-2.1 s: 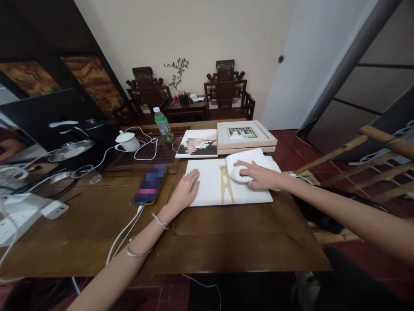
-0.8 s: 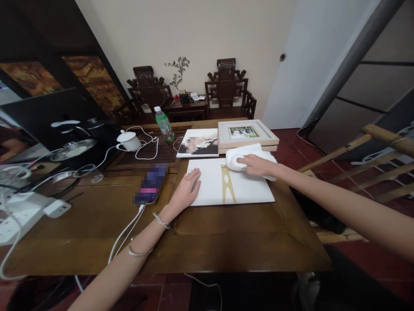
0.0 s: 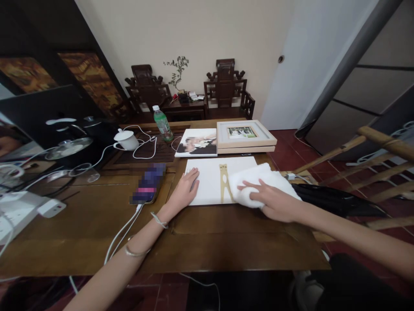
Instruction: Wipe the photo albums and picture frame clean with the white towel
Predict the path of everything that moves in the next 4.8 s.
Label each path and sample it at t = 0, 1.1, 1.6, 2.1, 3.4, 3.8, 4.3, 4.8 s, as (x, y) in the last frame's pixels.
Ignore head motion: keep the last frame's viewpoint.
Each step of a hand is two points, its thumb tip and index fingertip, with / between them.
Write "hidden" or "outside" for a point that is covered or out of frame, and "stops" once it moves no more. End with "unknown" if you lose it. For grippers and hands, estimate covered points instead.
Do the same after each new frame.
white towel: (260, 185) (262, 189) (242, 163) (242, 199) (229, 180) (225, 168) (228, 189) (211, 169)
left hand: (198, 181)/(202, 173) (198, 181)/(201, 172) (198, 181)/(200, 172) (198, 181)/(200, 172) (198, 181)/(201, 172) (198, 181)/(200, 172) (197, 181)/(201, 171) (187, 169)/(193, 162)
right hand: (269, 207)/(250, 208) (270, 209)/(254, 212) (237, 175)/(227, 174) (238, 228)/(223, 224) (226, 199)/(212, 197) (218, 185)/(207, 181) (221, 213)/(208, 209) (203, 188)/(193, 185)

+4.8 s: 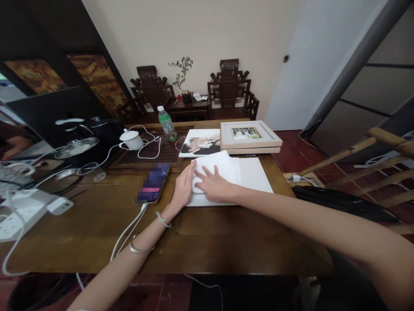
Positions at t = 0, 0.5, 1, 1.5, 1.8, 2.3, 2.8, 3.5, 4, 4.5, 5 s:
white towel: (215, 170) (227, 190) (210, 162) (241, 161) (265, 179) (260, 172) (258, 168) (254, 166) (258, 171) (263, 182) (254, 161)
left hand: (192, 170)/(197, 162) (201, 176)/(205, 171) (203, 181)/(205, 173) stops
right hand: (207, 189)/(197, 186) (227, 212)/(217, 213) (199, 167)/(196, 169) (237, 160)/(230, 161) (270, 193)/(259, 195) (264, 184)/(256, 186) (260, 184)/(250, 185) (256, 178)/(249, 179) (261, 189)/(249, 189) (267, 200)/(254, 202) (254, 174)/(246, 175)

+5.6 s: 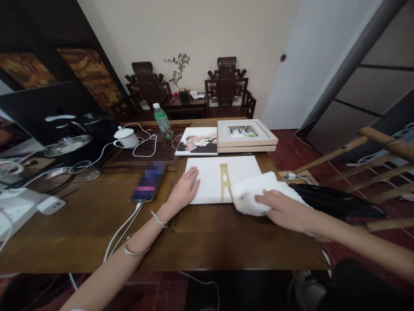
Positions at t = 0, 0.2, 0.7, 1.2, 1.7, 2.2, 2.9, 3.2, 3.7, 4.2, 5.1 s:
white towel: (264, 193) (254, 173) (238, 170) (238, 191) (231, 164) (238, 197) (227, 170) (233, 196) (220, 163) (216, 194) (204, 158)
left hand: (199, 180)/(200, 172) (199, 180)/(200, 171) (199, 180)/(201, 171) (199, 180)/(201, 172) (199, 180)/(201, 171) (199, 180)/(201, 171) (199, 180)/(201, 170) (198, 180)/(201, 171) (196, 174)/(199, 167) (189, 169)/(195, 162) (199, 180)/(203, 172)
right hand: (272, 210)/(258, 212) (254, 183)/(246, 184) (233, 188)/(221, 185) (238, 219)/(225, 216) (225, 179)/(212, 175) (234, 227)/(219, 224) (220, 187)/(209, 183) (225, 221)/(213, 218) (211, 177)/(202, 174) (217, 216)/(206, 221) (197, 160)/(191, 162)

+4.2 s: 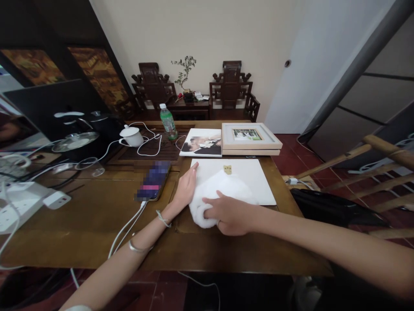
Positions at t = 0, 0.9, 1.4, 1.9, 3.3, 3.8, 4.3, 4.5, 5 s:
white towel: (221, 196) (209, 160) (261, 168) (267, 187) (254, 164) (263, 179) (262, 178) (252, 164) (263, 183)
left hand: (194, 170)/(199, 163) (203, 182)/(207, 174) stops
right hand: (221, 218)/(210, 222) (201, 162)/(196, 163) (256, 174)/(249, 175) (272, 211)/(258, 211) (253, 174)/(248, 176) (263, 196)/(252, 196) (262, 192)/(254, 193) (252, 177)/(245, 178) (265, 207)/(251, 205)

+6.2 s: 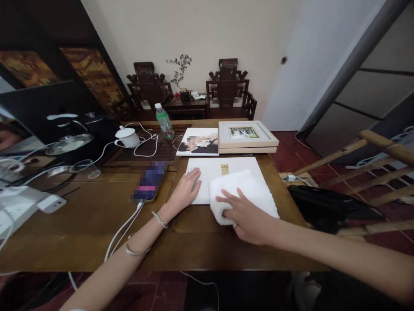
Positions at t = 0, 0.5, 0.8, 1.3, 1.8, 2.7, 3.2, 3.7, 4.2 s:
white towel: (241, 196) (231, 164) (233, 174) (234, 187) (226, 169) (219, 164) (221, 196) (219, 160) (222, 159)
left hand: (200, 181)/(204, 173) (200, 181)/(204, 173) (200, 181)/(203, 173) (199, 180)/(201, 170) (199, 180)/(201, 170) (195, 173)/(199, 166) (195, 172)/(199, 166) (199, 180)/(204, 171) (199, 180)/(202, 172)
right hand: (237, 222)/(223, 219) (228, 181)/(217, 179) (227, 193)/(216, 188) (229, 210)/(216, 207) (218, 188)/(209, 183) (209, 179)/(200, 175) (218, 219)/(209, 221) (208, 170)/(203, 170) (215, 158)/(210, 161)

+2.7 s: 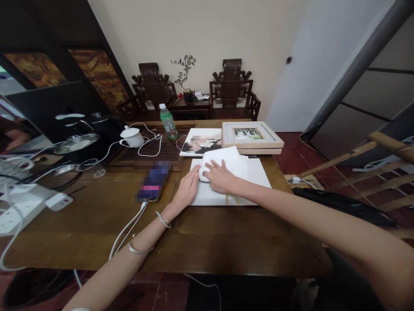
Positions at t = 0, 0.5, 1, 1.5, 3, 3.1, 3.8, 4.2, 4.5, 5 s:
white towel: (223, 165) (225, 198) (223, 161) (226, 160) (259, 169) (262, 175) (254, 163) (260, 172) (274, 198) (255, 163)
left hand: (198, 174)/(202, 167) (198, 173)/(202, 166) (202, 181)/(207, 172) stops
right hand: (212, 181)/(204, 176) (221, 221)/(212, 224) (212, 172)/(206, 171) (219, 159)/(213, 162) (258, 185)/(249, 185) (262, 193)/(252, 193) (253, 175)/(247, 176) (260, 190)/(249, 190) (279, 224)/(264, 224) (256, 178)/(249, 179)

